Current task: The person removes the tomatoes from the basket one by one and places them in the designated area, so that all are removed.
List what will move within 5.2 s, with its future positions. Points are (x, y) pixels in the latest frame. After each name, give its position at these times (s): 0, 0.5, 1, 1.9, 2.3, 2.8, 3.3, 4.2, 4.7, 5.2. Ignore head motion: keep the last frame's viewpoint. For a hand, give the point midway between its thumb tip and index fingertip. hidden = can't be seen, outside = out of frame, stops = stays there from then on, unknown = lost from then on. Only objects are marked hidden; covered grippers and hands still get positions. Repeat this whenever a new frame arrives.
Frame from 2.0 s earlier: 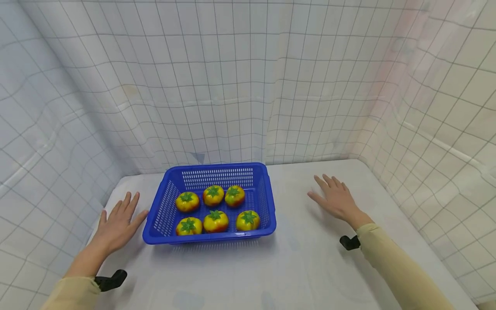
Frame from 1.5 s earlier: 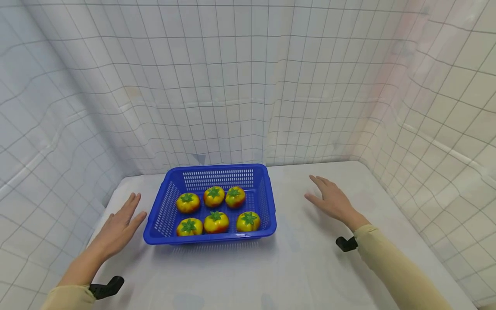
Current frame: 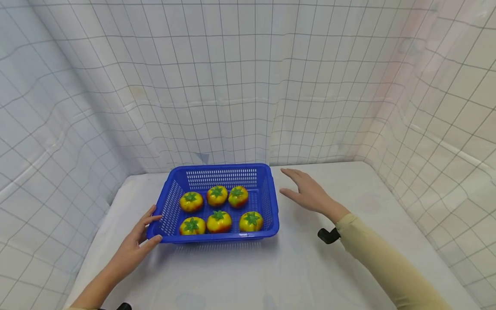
right hand: (273, 179) (258, 179) (246, 184) (225, 184) (226, 187) (230, 190) (232, 193) stops

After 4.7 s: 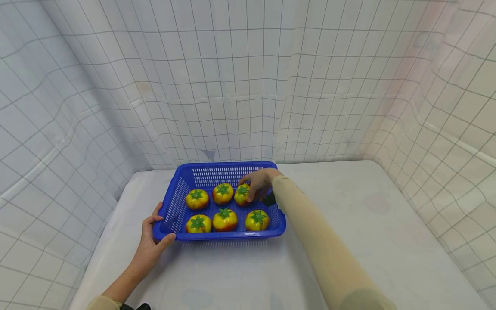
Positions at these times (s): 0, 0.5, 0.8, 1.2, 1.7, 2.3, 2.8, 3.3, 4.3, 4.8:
yellow-red tomato: (243, 195) (243, 194) (242, 189) (248, 177) (266, 169) (288, 167) (303, 173) (312, 185) (314, 196) (315, 198)
right hand: (235, 194) (235, 193) (234, 187) (239, 176) (257, 168) (278, 167) (294, 171) (303, 184) (307, 195) (307, 196)

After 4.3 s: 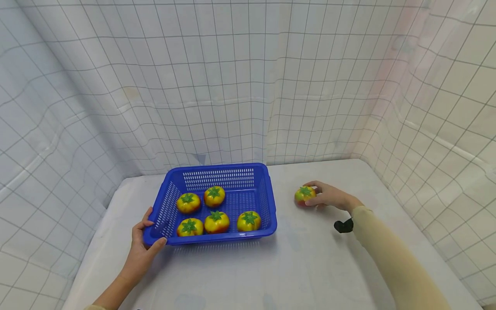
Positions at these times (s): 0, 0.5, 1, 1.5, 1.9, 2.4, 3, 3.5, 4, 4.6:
right hand: (297, 195) (297, 196) (297, 196) (298, 197) (299, 197) (299, 197) (306, 196) (313, 191) (318, 185) (308, 176)

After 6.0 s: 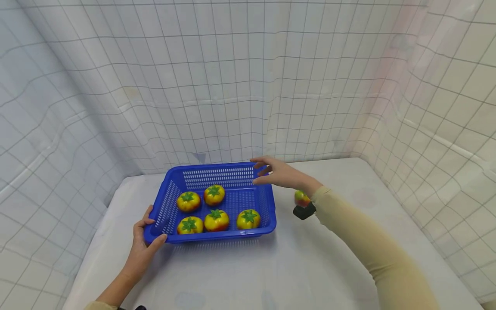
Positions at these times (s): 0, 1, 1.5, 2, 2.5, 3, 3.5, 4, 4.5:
right hand: (244, 171) (216, 177) (212, 180) (212, 183) (210, 188) (209, 191) (206, 195) stops

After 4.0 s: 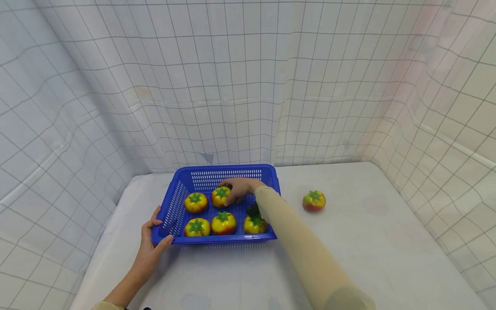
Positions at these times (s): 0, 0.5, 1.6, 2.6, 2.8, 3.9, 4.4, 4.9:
yellow-red tomato: (222, 197) (221, 197) (222, 189) (258, 173) (266, 173) (311, 179) (324, 183) (331, 187)
right hand: (213, 196) (212, 197) (212, 188) (250, 172) (257, 173) (303, 178) (315, 183) (322, 187)

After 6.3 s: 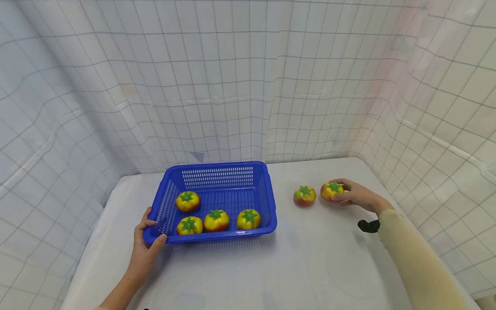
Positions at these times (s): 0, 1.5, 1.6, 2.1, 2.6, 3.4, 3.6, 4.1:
right hand: (323, 191) (324, 193) (324, 193) (324, 193) (327, 193) (339, 193) (341, 189) (333, 180)

